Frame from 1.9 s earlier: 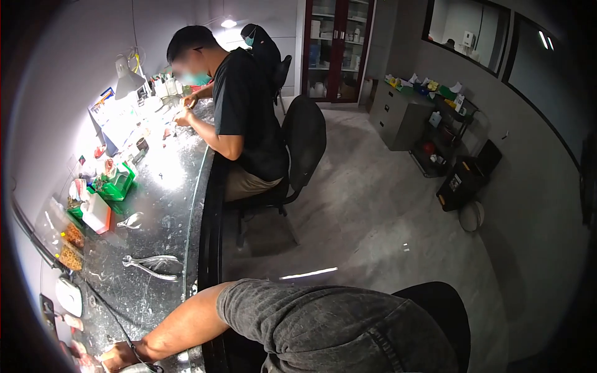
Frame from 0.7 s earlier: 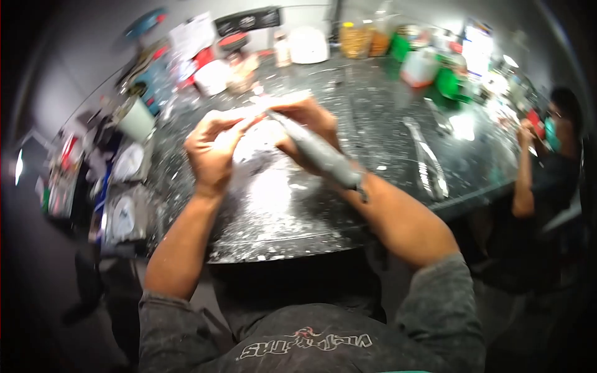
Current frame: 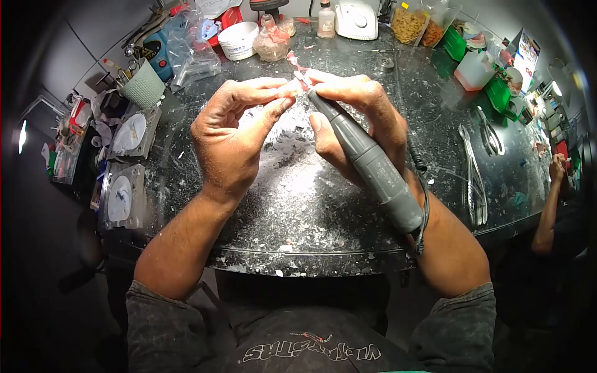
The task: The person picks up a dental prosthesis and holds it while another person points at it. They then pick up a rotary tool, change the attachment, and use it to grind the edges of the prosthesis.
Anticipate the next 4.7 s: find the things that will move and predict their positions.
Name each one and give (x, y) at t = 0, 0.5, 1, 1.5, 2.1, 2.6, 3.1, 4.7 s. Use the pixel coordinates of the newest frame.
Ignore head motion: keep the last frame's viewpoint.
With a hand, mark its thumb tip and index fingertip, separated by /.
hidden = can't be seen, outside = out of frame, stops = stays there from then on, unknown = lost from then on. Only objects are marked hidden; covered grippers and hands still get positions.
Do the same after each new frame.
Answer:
gray rotary handpiece: (366, 160) (360, 164) (360, 166) (360, 165) (346, 162) (380, 146) (386, 155) (369, 158)
pink dental prosthesis: (300, 87) (295, 105) (293, 102) (292, 105) (288, 98) (299, 93) (305, 94) (299, 95)
left hand: (287, 100)/(278, 92) (287, 107)/(282, 94) (285, 105)/(282, 96) (287, 99)/(281, 87) (273, 87)/(278, 76) (285, 99)/(277, 90) (283, 99)/(271, 97) (281, 101)/(276, 97)
right hand: (317, 118)/(324, 86) (311, 121)/(317, 92) (311, 124)/(313, 95) (302, 131)/(316, 95) (302, 127)/(299, 101) (321, 98)/(336, 68) (323, 103)/(334, 67) (311, 116)/(317, 95)

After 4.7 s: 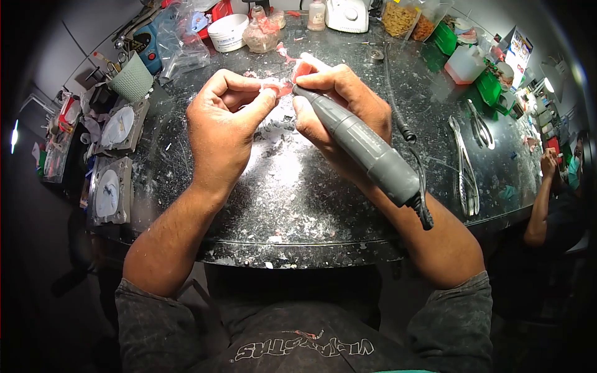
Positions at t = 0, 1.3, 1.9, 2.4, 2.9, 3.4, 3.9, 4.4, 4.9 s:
gray rotary handpiece: (359, 145) (362, 144) (362, 144) (362, 144) (361, 143) (350, 148) stops
right hand: (300, 102)/(306, 81) (299, 102)/(304, 81) (299, 103)/(301, 83) (298, 103)/(301, 83) (293, 111)/(302, 81) (298, 105)/(300, 78) (297, 106)/(299, 79) (295, 108)/(298, 80) (288, 111)/(296, 78)

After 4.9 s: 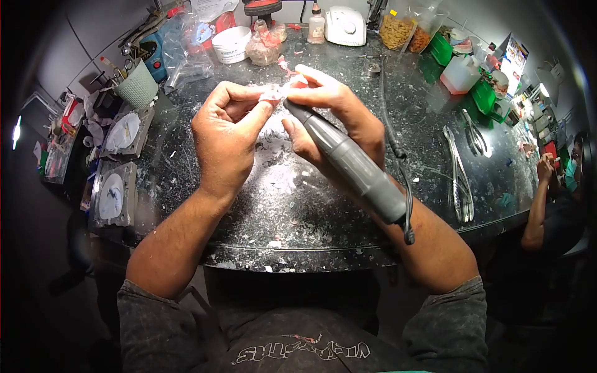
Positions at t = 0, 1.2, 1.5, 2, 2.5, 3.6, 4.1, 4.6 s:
gray rotary handpiece: (345, 158) (362, 137) (357, 141) (370, 132) (350, 143) (347, 172) (349, 164) (351, 160)
pink dental prosthesis: (284, 91) (282, 99) (280, 102) (280, 100) (276, 105) (278, 86) (285, 91) (284, 96)
left hand: (269, 99)/(264, 92) (273, 101)/(281, 87) (270, 103)/(283, 89) (272, 101)/(283, 87) (262, 101)/(276, 99) (268, 95)/(261, 88) (272, 101)/(267, 95) (273, 104)/(266, 101)
right hand: (289, 124)/(297, 93) (295, 110)/(309, 76) (291, 114)/(306, 79) (300, 103)/(310, 76) (290, 113)/(302, 85) (292, 130)/(303, 95) (292, 125)/(300, 102) (284, 129)/(301, 106)

